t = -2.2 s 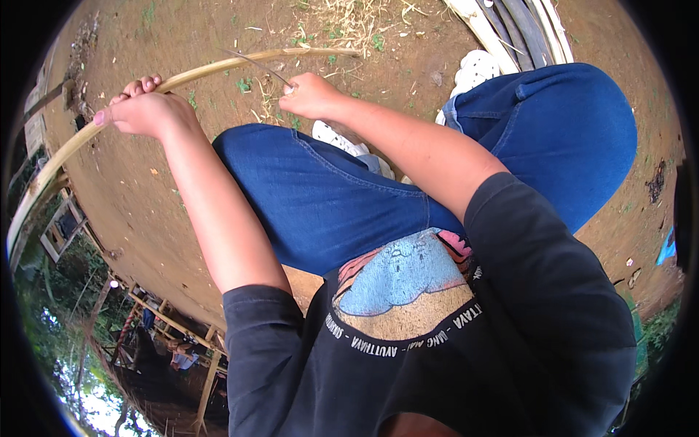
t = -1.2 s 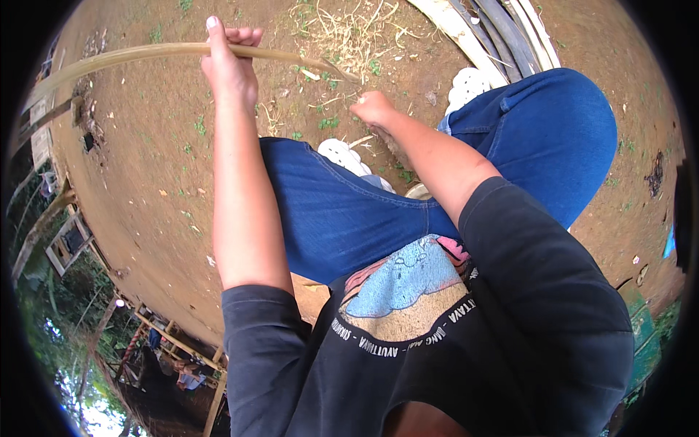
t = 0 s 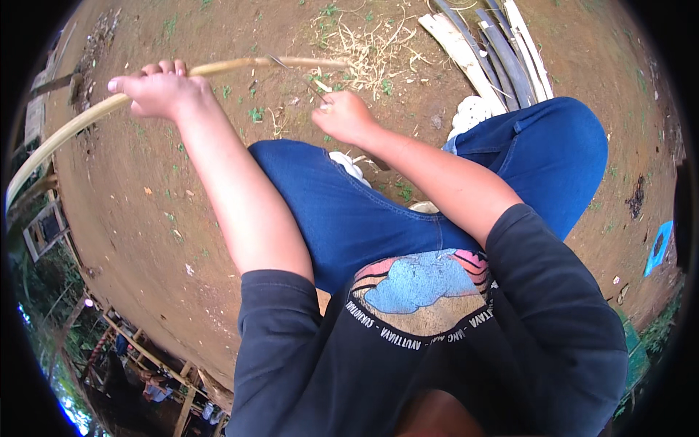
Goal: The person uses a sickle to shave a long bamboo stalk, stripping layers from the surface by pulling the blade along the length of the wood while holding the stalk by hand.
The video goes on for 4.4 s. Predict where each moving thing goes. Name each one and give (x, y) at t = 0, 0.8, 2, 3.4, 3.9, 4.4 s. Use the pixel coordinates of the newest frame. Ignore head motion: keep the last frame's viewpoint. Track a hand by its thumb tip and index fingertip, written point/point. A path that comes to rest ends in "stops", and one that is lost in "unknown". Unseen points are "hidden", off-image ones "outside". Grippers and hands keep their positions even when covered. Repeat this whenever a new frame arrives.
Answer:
long pale bamboo strip: (210, 69) (210, 62) (203, 71) (199, 66) (198, 71) (192, 74)
sickle with wooden handle: (319, 95) (315, 87) (338, 98) (300, 100) (292, 101) (323, 88)
left hand: (110, 94)/(145, 87) (105, 93)/(144, 84) (99, 102)/(134, 90) (91, 98)/(139, 71) (87, 121)/(130, 87) (77, 145)/(113, 102)
right hand: (323, 115)/(327, 117) (313, 105)/(323, 111) (333, 110)/(340, 112) (300, 128)/(311, 131) (296, 125)/(302, 125) (323, 111)/(329, 114)

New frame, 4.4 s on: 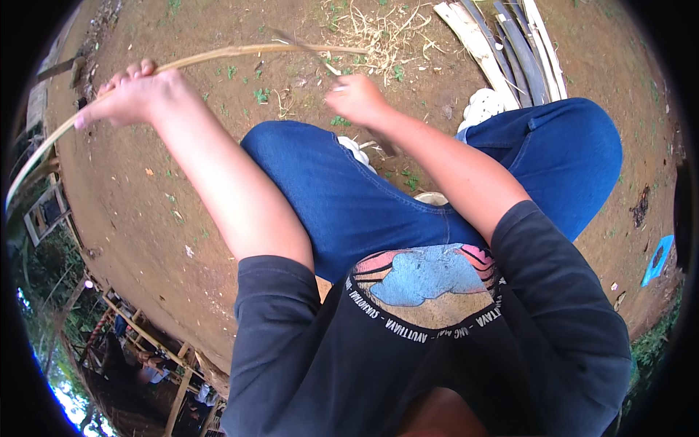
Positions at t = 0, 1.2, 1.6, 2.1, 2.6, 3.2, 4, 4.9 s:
long pale bamboo strip: (194, 59) (180, 68) (176, 71) (182, 72) (182, 69) (177, 70) (195, 62) (214, 58)
sickle with wooden handle: (331, 73) (300, 81) (325, 75) (294, 88) (296, 77) (296, 82) (339, 64) (400, 75)
left hand: (74, 137)/(111, 90) (65, 151)/(98, 105) (61, 165)/(91, 116) (69, 169)/(99, 120) (66, 176)/(98, 124) (64, 191)/(97, 122) (98, 143)/(126, 107) (107, 141)/(125, 124)
right hand: (330, 97)/(336, 100) (304, 106)/(314, 107) (333, 106)/(341, 106) (293, 109)/(305, 111) (302, 99)/(311, 100) (299, 104)/(309, 105) (340, 98)/(342, 92) (392, 117)/(405, 115)

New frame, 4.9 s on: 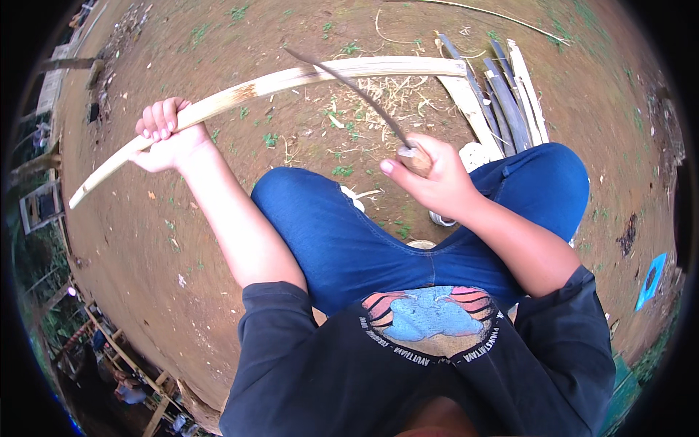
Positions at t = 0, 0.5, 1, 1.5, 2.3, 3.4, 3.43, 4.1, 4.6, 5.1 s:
long pale bamboo strip: (235, 96) (216, 67) (207, 74) (211, 69) (214, 66) (219, 55) (220, 54) (228, 66) (215, 71) (230, 59)
sickle with wooden handle: (395, 130) (358, 96) (338, 117) (350, 108) (355, 113) (359, 99) (357, 99) (335, 114) (340, 111) (288, 128)
left hand: (126, 151)/(148, 139) (92, 114)/(138, 82) (76, 116)/(123, 82) (58, 148)/(104, 91) (56, 130)/(109, 84) (68, 143)/(110, 97) (69, 141)/(112, 94) (93, 117)/(132, 86) (89, 132)/(130, 92) (83, 130)/(126, 87)
right hand: (387, 167)/(399, 166) (357, 123)/(373, 128) (345, 143)/(354, 146) (357, 137)/(363, 138) (358, 144)/(363, 144) (350, 119)/(369, 128) (346, 120)/(366, 129) (349, 130)/(361, 137) (345, 127)/(357, 133) (307, 147)/(326, 150)

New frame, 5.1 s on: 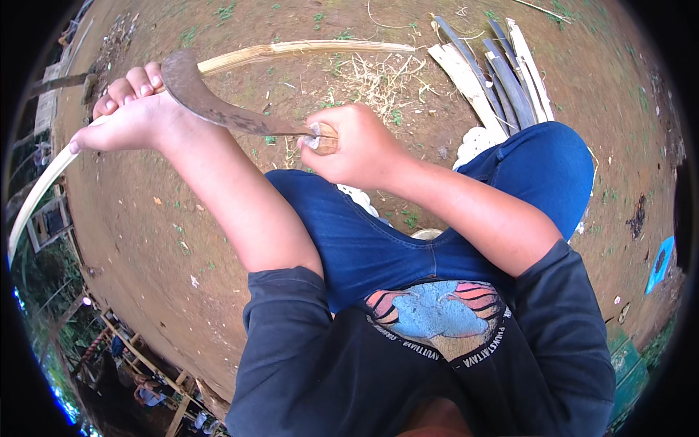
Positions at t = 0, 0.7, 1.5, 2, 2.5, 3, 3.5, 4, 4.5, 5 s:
long pale bamboo strip: (216, 63) (196, 72) (183, 100) (199, 86) (200, 72) (203, 79) (193, 83) (196, 76) stops
sickle with wooden handle: (284, 129) (318, 109) (373, 99) (330, 106) (315, 107) (348, 104) (340, 111) (320, 111) (354, 99) (349, 102)
left hand: (75, 156)/(111, 107) (70, 166)/(106, 113) (57, 231)/(70, 172) (61, 180)/(95, 125) (55, 185)/(89, 120) (51, 188)/(91, 123) (48, 208)/(73, 149) (46, 205)/(74, 146) (43, 206)/(77, 138) (45, 192)/(77, 130)
right hand: (305, 147)/(325, 148) (325, 133)/(342, 138) (364, 120)/(373, 127) (333, 127)/(349, 135) (322, 132)/(340, 139) (342, 129)/(353, 136) (344, 132)/(355, 137) (328, 139)/(343, 145) (343, 130)/(356, 137) (349, 133)/(358, 139)

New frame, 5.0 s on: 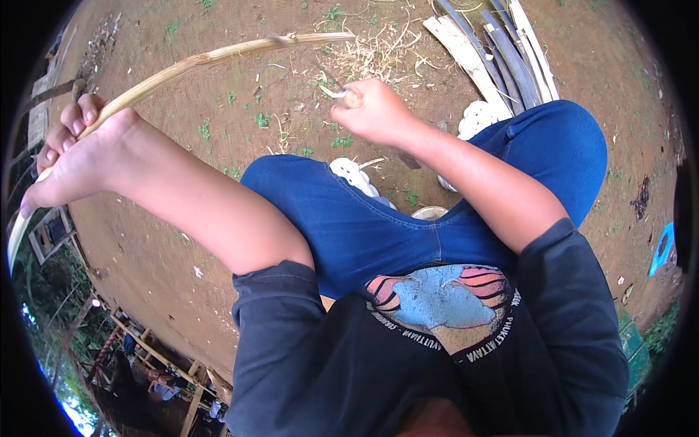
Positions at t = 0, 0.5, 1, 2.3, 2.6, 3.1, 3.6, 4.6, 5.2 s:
long pale bamboo strip: (168, 73) (165, 80) (152, 89) (132, 114) (134, 107) (142, 96) (144, 101) (150, 98) (145, 104)
sickle with wooden handle: (337, 84) (311, 99) (327, 90) (332, 97) (359, 73) (336, 80) (317, 101) (365, 83) (409, 70)
left hand: (34, 225)/(55, 157) (38, 249)/(50, 184) (42, 236)/(55, 173) (43, 261)/(54, 199) (40, 263)/(53, 196) (42, 266)/(52, 194) (38, 268)/(52, 195) (41, 259)/(52, 195) (68, 288)/(68, 243)
right hand: (339, 116)/(350, 122) (325, 121)/(336, 126) (329, 120)/(341, 121) (339, 117)/(353, 122) (360, 104)/(372, 110) (336, 109)/(351, 113) (330, 120)/(348, 125) (362, 110)/(373, 114) (394, 79)/(402, 87)

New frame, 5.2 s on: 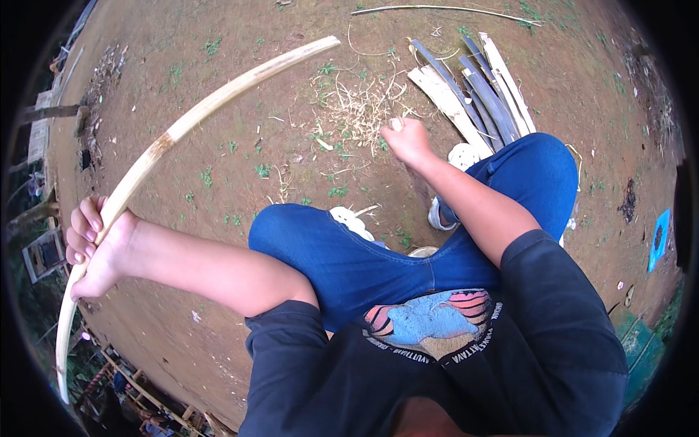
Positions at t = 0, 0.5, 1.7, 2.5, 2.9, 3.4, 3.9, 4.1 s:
long pale bamboo strip: (164, 143) (168, 123) (171, 146) (170, 149) (173, 133) (178, 143) (180, 136) (179, 143)
sickle with wooden handle: (394, 120) (350, 114) (325, 147) (398, 94) (348, 118) (371, 117) (335, 130) (373, 122)
left hand: (76, 302)/(83, 258) (48, 259)/(69, 206) (48, 267)/(66, 210) (55, 283)/(74, 240) (55, 278)/(70, 221) (54, 307)/(69, 235) (50, 279)/(72, 215) (51, 288)/(72, 226)
right hand: (382, 129)/(389, 136) (344, 139)/(358, 146) (341, 164)/(350, 168) (380, 109)/(392, 116) (338, 144)/(368, 150) (364, 134)/(373, 139) (343, 150)/(351, 151) (370, 137)/(377, 140)

